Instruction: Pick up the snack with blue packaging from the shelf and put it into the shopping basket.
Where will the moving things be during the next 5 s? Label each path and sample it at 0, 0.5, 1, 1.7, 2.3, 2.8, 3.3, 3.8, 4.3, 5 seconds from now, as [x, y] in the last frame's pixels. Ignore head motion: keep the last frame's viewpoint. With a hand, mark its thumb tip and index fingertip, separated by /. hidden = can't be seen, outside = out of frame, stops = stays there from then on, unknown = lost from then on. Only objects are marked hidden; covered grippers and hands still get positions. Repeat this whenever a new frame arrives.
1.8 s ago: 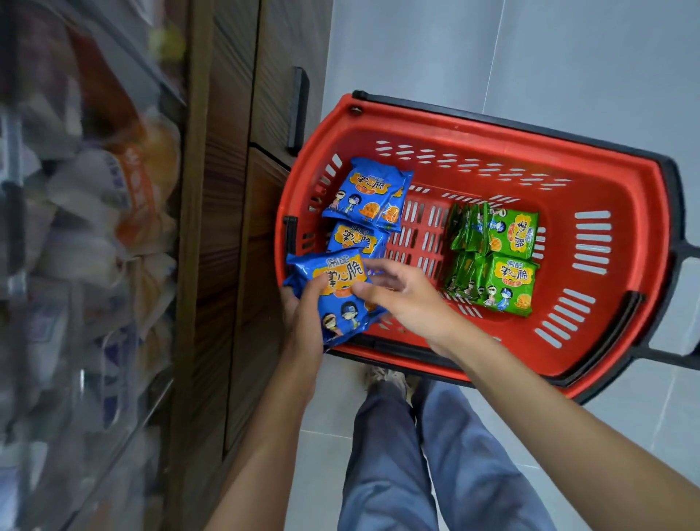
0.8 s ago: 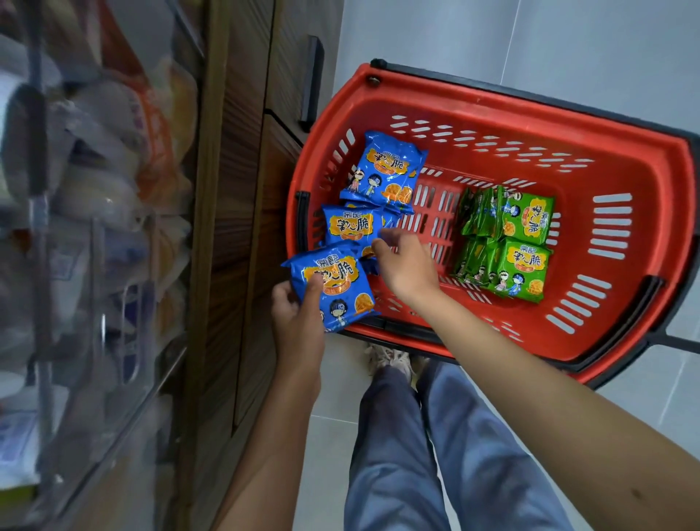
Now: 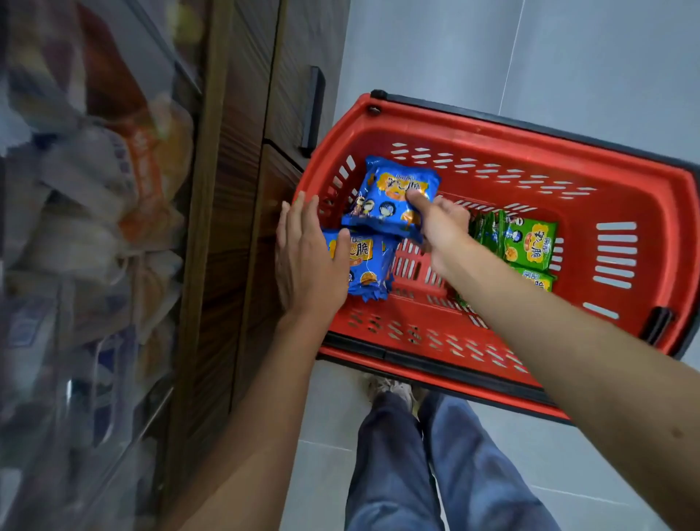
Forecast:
blue snack packet: [396, 197] [385, 188] [384, 185] [390, 188] stops
green snack packet: [535, 280] [535, 280] [535, 280] [535, 280] [535, 280] [531, 293] [488, 291] [466, 281] [462, 272] [481, 252]
green snack packet: [529, 242] [529, 242] [529, 242] [529, 242] [529, 242] [529, 242] [529, 242] [526, 238] [530, 242] [493, 281]
left hand: [341, 224]/[309, 189] [342, 236]/[309, 197] [346, 240]/[314, 202] [370, 252]/[360, 224] [474, 301]/[463, 276] [487, 284]/[469, 273] [486, 268]/[486, 280] [455, 259]/[463, 272] [455, 256]/[455, 263] [520, 261]/[483, 254]
right hand: [404, 191]/[421, 205] [390, 191]/[414, 195] [380, 198]/[414, 181] [429, 225]/[447, 208] [497, 297]/[566, 291] [496, 296]/[543, 291] [512, 279]/[507, 269] [508, 235]/[534, 251] [531, 244]/[562, 250] [516, 256]/[513, 250]

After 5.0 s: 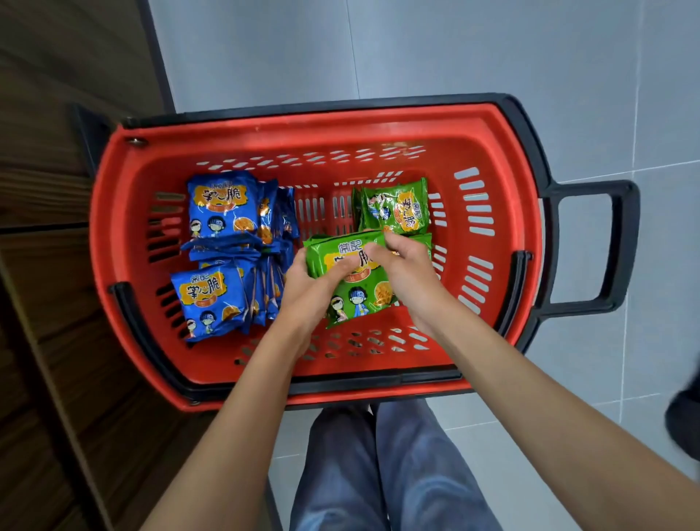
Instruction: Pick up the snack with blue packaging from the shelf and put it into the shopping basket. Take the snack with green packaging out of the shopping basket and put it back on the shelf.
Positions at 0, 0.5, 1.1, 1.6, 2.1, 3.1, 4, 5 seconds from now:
green snack packet: [355, 275] [327, 292] [334, 298] [310, 275] hidden hidden hidden hidden
green snack packet: [421, 243] [405, 257] [393, 276] [352, 279] [347, 275] [308, 277] hidden hidden
left hand: [362, 252]/[338, 249] [329, 278]/[309, 274] [345, 279]/[308, 274] [331, 252]/[320, 252] [364, 270]/[334, 254] [327, 275]/[305, 265] unknown
right hand: [364, 244]/[373, 231] [380, 260]/[435, 247] [370, 269]/[416, 246] [365, 249]/[383, 240] [383, 225]/[372, 238] [398, 222]/[431, 209] unknown

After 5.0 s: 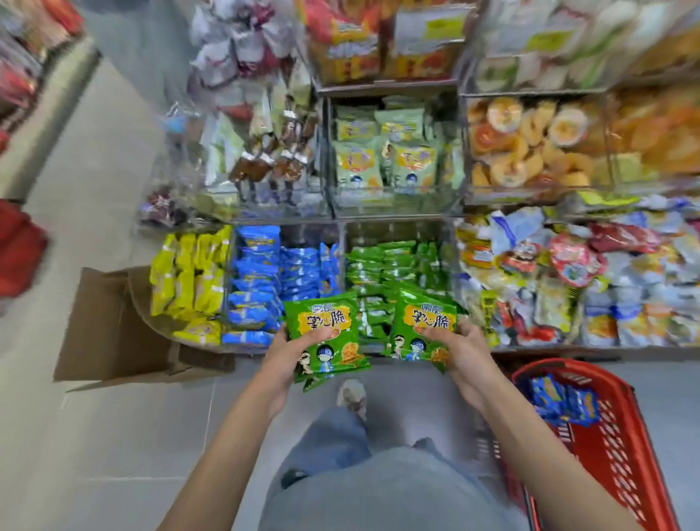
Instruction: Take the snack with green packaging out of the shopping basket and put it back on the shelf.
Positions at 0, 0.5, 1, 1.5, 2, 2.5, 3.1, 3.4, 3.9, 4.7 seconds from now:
green snack packet: hidden hidden hidden hidden [313, 294] [319, 294] [317, 292] [319, 291] [344, 298] [368, 259]
green snack packet: [325, 334] [312, 270] [319, 277] [328, 276] [343, 265] [371, 242] [370, 251] [370, 250] [366, 240] [366, 240]
green snack packet: [423, 327] [378, 238] [368, 241] [364, 233] stops
left hand: [332, 332]/[318, 319] [326, 262]/[310, 264] [326, 273]/[317, 274] [335, 265]/[323, 274] [318, 233]/[314, 269] [318, 268]/[309, 278] [316, 265]/[308, 275] [319, 267]/[309, 276] [320, 270]/[334, 281] [317, 283]/[315, 278]
right hand: [418, 332]/[427, 322] [377, 243]/[399, 234] [368, 243]/[380, 243] [365, 252]/[362, 259] [347, 273]/[347, 266] [371, 251]/[386, 238] [371, 259]/[384, 256] [374, 257]/[388, 252] [342, 290]/[353, 290] [369, 259]/[382, 249]

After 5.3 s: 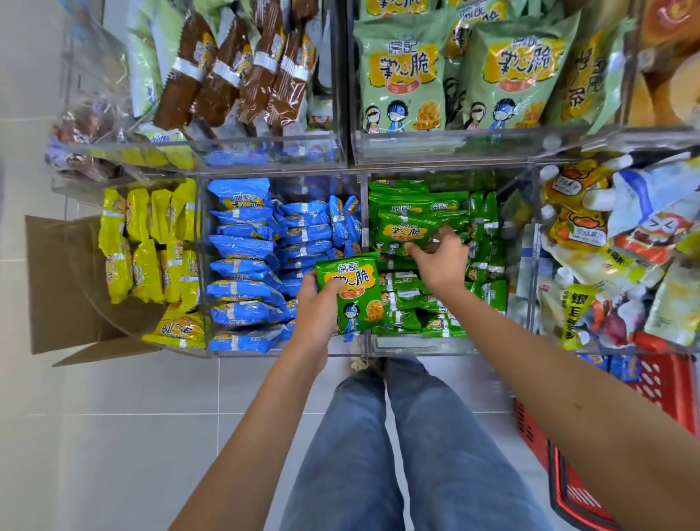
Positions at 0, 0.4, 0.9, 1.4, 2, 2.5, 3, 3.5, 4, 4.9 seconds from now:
green snack packet: [352, 292] [358, 297] [359, 297] [388, 283] [403, 248] [399, 254] [401, 258] [401, 258] [401, 258] hidden
left hand: [338, 277]/[339, 273] [345, 281]/[342, 276] [346, 282]/[343, 274] [373, 269]/[374, 264] [388, 280]/[356, 249] [386, 280]/[354, 248] [371, 308]/[356, 286] [354, 383]/[352, 366] [620, 475]/[610, 453] [593, 431]/[591, 421]
right hand: [406, 241]/[428, 237] [412, 239]/[424, 223] [407, 237]/[425, 238] [410, 260]/[405, 256] [413, 258]/[421, 239] [411, 260]/[426, 248] [446, 301]/[451, 283] [483, 395]/[482, 373] outside [576, 459]/[578, 466]

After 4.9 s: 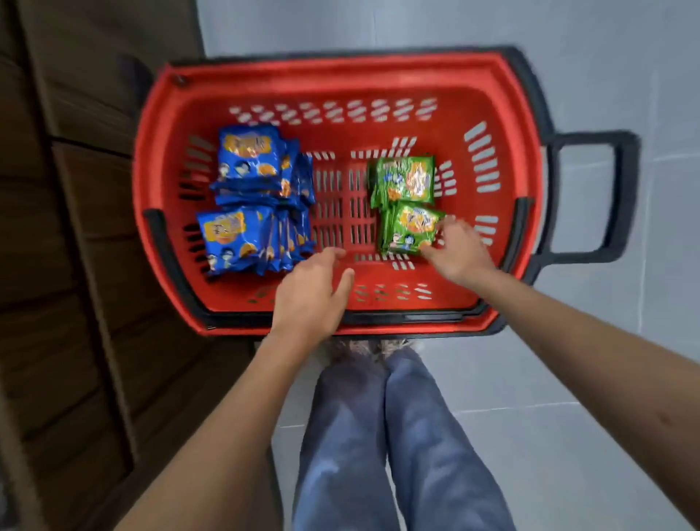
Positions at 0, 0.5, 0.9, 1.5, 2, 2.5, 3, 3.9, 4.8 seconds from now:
green snack packet: [415, 228] [405, 228] [393, 238] [336, 230] [346, 234] [329, 217] [327, 206] [310, 226] hidden
green snack packet: [406, 180] [406, 180] [406, 180] [406, 180] [405, 178] [390, 185] [366, 227] [342, 237] [332, 211]
green snack packet: hidden hidden hidden [399, 226] [399, 226] [399, 226] [399, 226] [418, 226] [368, 233]
left hand: [350, 264]/[341, 248] [352, 269]/[344, 253] [344, 247]/[346, 250] [341, 215]/[344, 219] [350, 218]/[351, 220] [326, 200]/[326, 200] [370, 213]/[356, 207] [345, 226]/[332, 225] [357, 192]/[340, 205]
right hand: [421, 246]/[437, 226] [401, 253]/[424, 207] [378, 268]/[402, 217] [372, 196]/[402, 169] [395, 185]/[426, 192] [389, 188]/[406, 179] [395, 200]/[385, 207] [410, 221]/[441, 216] [377, 208]/[393, 205]

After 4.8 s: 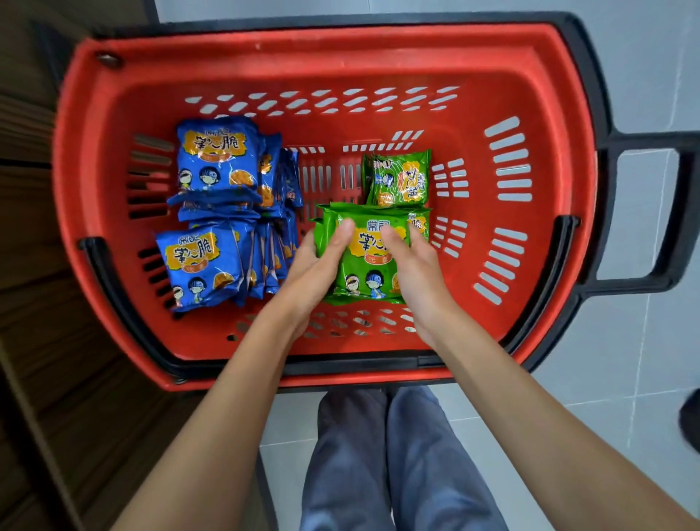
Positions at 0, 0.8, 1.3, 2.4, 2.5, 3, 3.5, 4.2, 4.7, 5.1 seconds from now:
green snack packet: [370, 254] [340, 249] [332, 256] hidden hidden hidden hidden hidden hidden hidden
green snack packet: [418, 224] [403, 232] [423, 251] hidden hidden hidden hidden outside outside outside
left hand: [360, 212]/[333, 216] [346, 239]/[349, 248] [338, 240]/[328, 244] unknown
right hand: [381, 225]/[398, 215] [385, 221]/[424, 229] [418, 241]/[449, 240] unknown

